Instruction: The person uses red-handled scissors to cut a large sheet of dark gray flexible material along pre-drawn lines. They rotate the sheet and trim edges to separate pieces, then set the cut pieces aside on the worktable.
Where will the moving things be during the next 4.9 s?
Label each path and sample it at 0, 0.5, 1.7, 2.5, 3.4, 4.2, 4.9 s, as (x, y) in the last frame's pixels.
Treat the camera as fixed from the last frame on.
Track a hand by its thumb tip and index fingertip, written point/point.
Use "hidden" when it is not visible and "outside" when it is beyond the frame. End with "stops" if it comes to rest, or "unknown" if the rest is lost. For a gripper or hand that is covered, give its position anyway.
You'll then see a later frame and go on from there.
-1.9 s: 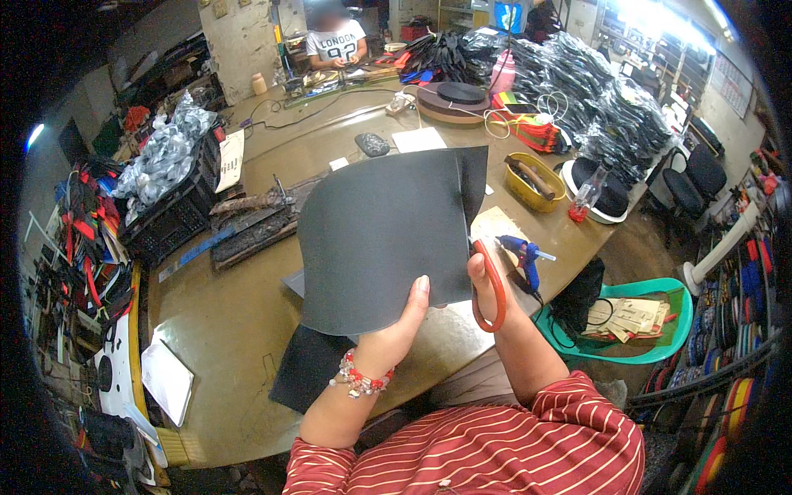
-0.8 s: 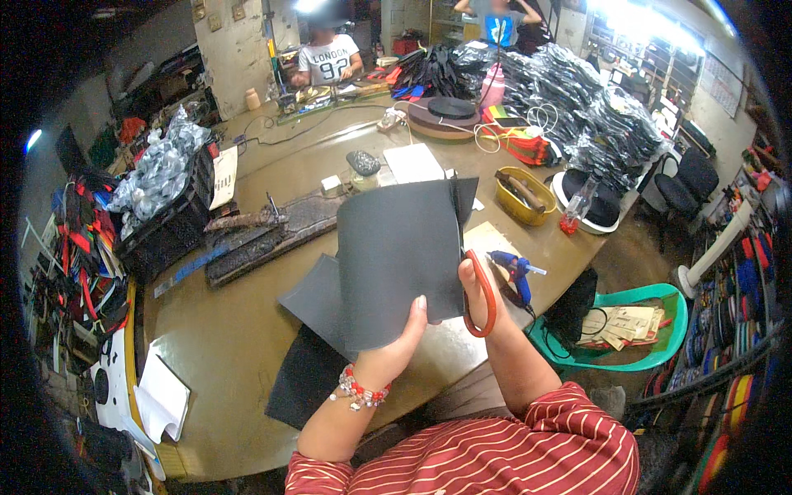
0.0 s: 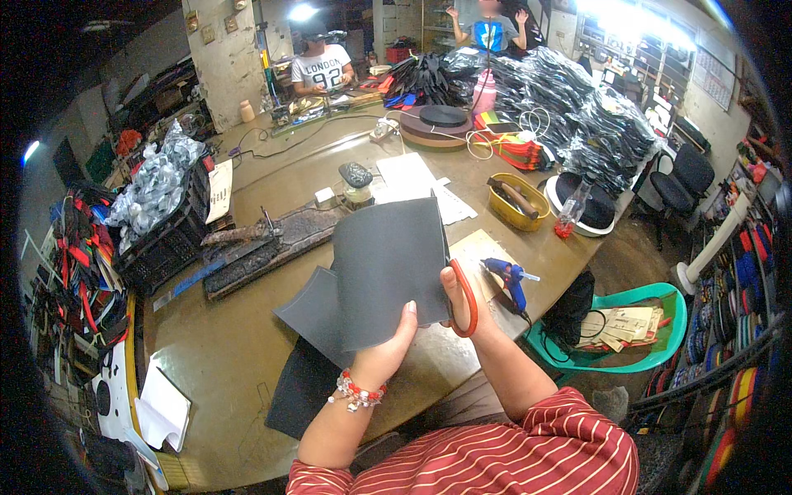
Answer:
small dark gray panel: (391, 272) (141, 301) (214, 333) (210, 347) stops
large dark gray sheet: (312, 344) (312, 344) (312, 344) (312, 344) (312, 344) (312, 344) (314, 262)
narrow dark gray strip: (426, 239) (401, 263) (401, 263) (406, 251) outside hidden hidden
left hand: (407, 305)/(395, 288) (162, 341)/(161, 335) (204, 352)/(185, 339) (407, 272)/(404, 266) outside (228, 447)/(223, 435) (253, 312)/(255, 287)
right hand: (444, 266)/(436, 288) (444, 284)/(438, 299) (448, 281)/(442, 302) (445, 284)/(440, 307) (451, 276)/(445, 297) (447, 276)/(442, 300) (456, 276)/(448, 295)

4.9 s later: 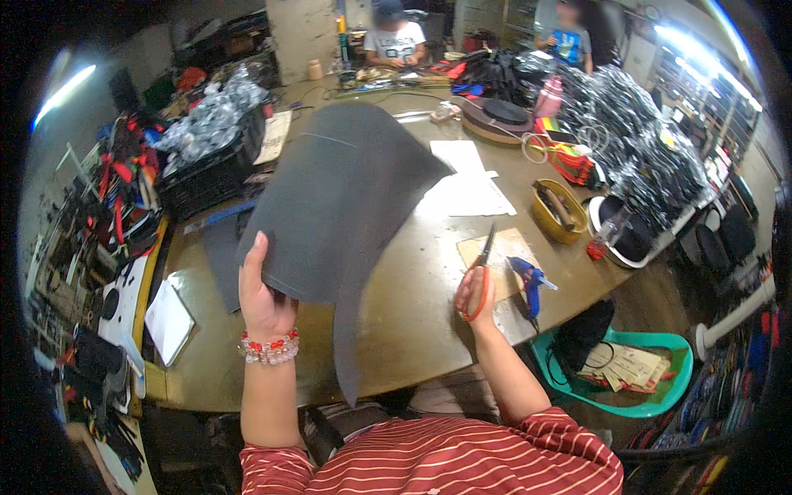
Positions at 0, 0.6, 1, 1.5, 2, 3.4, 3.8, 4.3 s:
red-handled scissors: (479, 272) (408, 368) (388, 366) (435, 340) (396, 359) (390, 356) (396, 356) (398, 370)
large dark gray sheet: (340, 204) (284, 265) (312, 272) (330, 222) (355, 256) (323, 271) (337, 299) (324, 296)
left hand: (275, 243)/(284, 223) (294, 284)/(298, 272) (282, 285)/(298, 279) (346, 249)/(352, 241) (307, 290)/(305, 280) (337, 306)/(333, 303) (351, 324)/(372, 369) (341, 313)/(336, 302)
right hand: (480, 266)/(467, 283) (395, 380)/(394, 356) (382, 385)/(385, 362) (420, 367)/(401, 351) (382, 380)/(370, 362) (411, 350)/(374, 378) (408, 350)/(374, 368) (404, 370)/(381, 394)

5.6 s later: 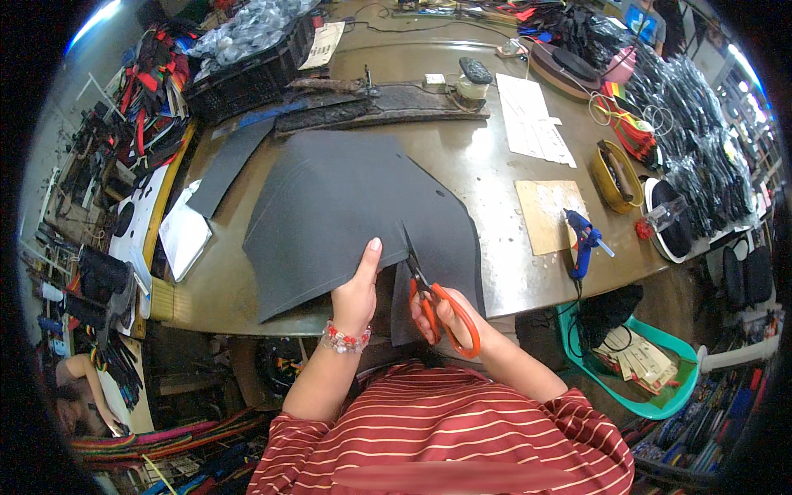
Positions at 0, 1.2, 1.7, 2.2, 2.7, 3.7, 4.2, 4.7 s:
red-handled scissors: (428, 292) (447, 309) (448, 308) (459, 313) (520, 312) (526, 293) (524, 296) (528, 303)
large dark gray sheet: (359, 223) (377, 175) (376, 175) (397, 166) (466, 154) (446, 177) (442, 173) (442, 181)
left hand: (376, 244)/(362, 225) (367, 259)/(385, 244) (378, 269)/(387, 245) (389, 280)/(396, 262) (273, 255)/(285, 228) (386, 181)/(406, 123) (379, 185)/(402, 126) (392, 200)/(418, 140)
right hand: (451, 302)/(417, 319) (457, 351)/(444, 332) (437, 336)/(446, 336) (451, 339)/(448, 329) (499, 344)/(502, 302) (512, 328)/(518, 306) (518, 328)/(518, 312) (507, 316)/(503, 309)

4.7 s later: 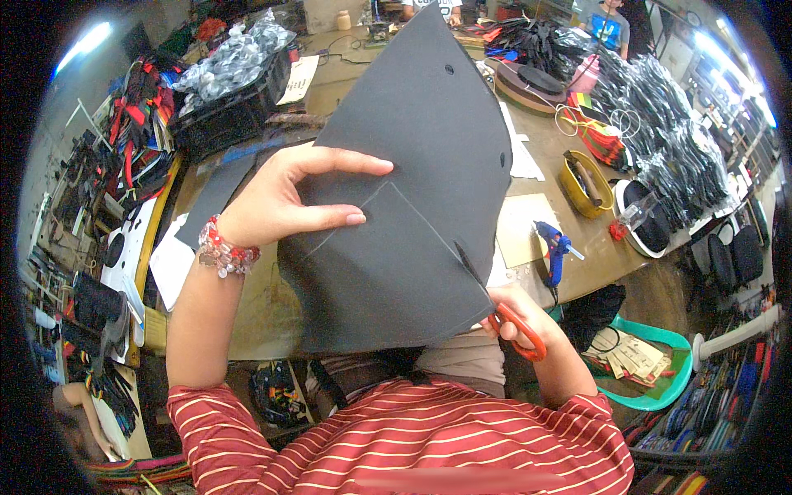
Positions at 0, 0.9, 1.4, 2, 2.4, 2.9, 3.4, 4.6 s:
red-handled scissors: (500, 311) (487, 315) (470, 319) (463, 320) (461, 316) (459, 311) (458, 315) (477, 266)
large dark gray sheet: (402, 204) (391, 228) (406, 234) (403, 235) (409, 250) (406, 252) (425, 262) (384, 269)
left hand: (359, 224)/(379, 170) (350, 230)/(377, 183) (361, 247)/(389, 203) (361, 252)/(385, 207) (378, 270)/(410, 192) (385, 279)/(419, 185) (387, 258)/(413, 208) (328, 142)/(318, 115)
right hand: (480, 325)/(477, 320) (490, 335)/(467, 337) (475, 347)/(434, 322) (455, 339)/(433, 327) (452, 342)/(438, 317) (448, 333)/(445, 325) (435, 327)/(455, 321) (446, 284)/(464, 275)

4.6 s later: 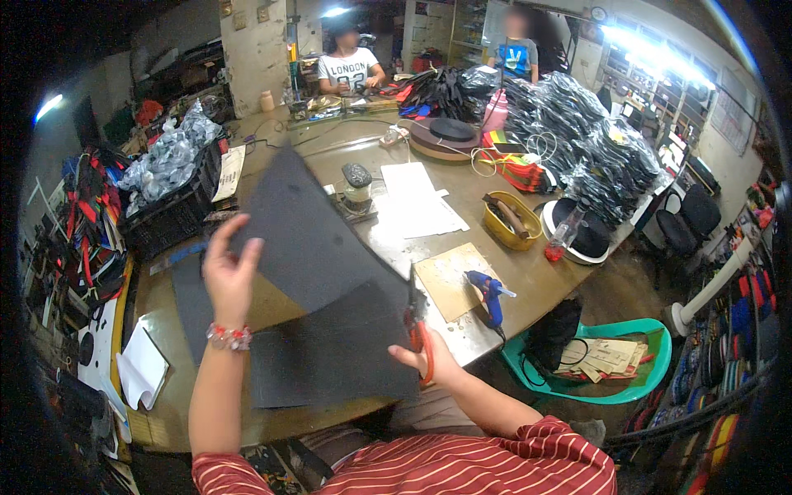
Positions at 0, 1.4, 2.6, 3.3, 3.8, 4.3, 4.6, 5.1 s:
red-handled scissors: (416, 329) (445, 306) (456, 336) (449, 311) (434, 304) (472, 314) (446, 319) (411, 334)
large dark gray sheet: (332, 349) (358, 319) (361, 333) (335, 354) stops
left hand: (255, 246)/(242, 222) (258, 493)/(262, 494) (345, 375)/(325, 340) (317, 382)/(306, 359) (323, 391)/(309, 360) (320, 389)/(305, 359) (256, 392)/(242, 371) (279, 404)/(271, 383)
right hand: (390, 352)/(406, 340) (420, 321)/(432, 301) (429, 342)/(432, 334) (439, 314)/(436, 311) (420, 315)/(412, 287) (455, 325)/(456, 305) (433, 327)/(438, 313) (409, 342)/(415, 322)

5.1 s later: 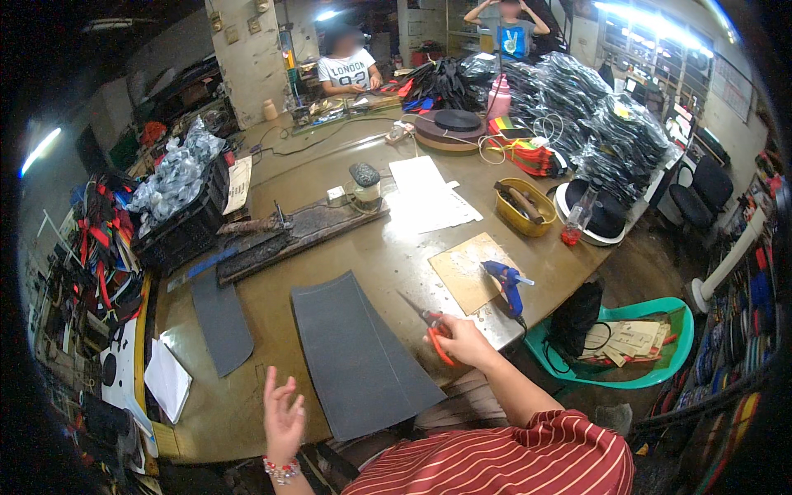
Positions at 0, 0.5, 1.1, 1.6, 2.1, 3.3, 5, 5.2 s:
red-handled scissors: (432, 329) (407, 351) (463, 355) (422, 378) (438, 385) (412, 373) (424, 377) (425, 380)
large dark gray sheet: (359, 355) (349, 339) (346, 338) (304, 313) (286, 312) (264, 283) (293, 290) (311, 296)
left hand: (303, 409)/(294, 389) (323, 397)/(307, 379) (335, 371)/(327, 342) (293, 361)/(266, 327) (292, 367)/(268, 332) (278, 363)/(239, 328) (311, 375)/(280, 337) (316, 378)/(291, 336)
right hand: (430, 338)/(435, 317) (397, 358)/(403, 344) (448, 371)/(443, 355) (412, 388)/(419, 395) (427, 400)/(436, 401) (403, 392)/(415, 387) (422, 387)/(427, 395) (428, 385)/(432, 402)

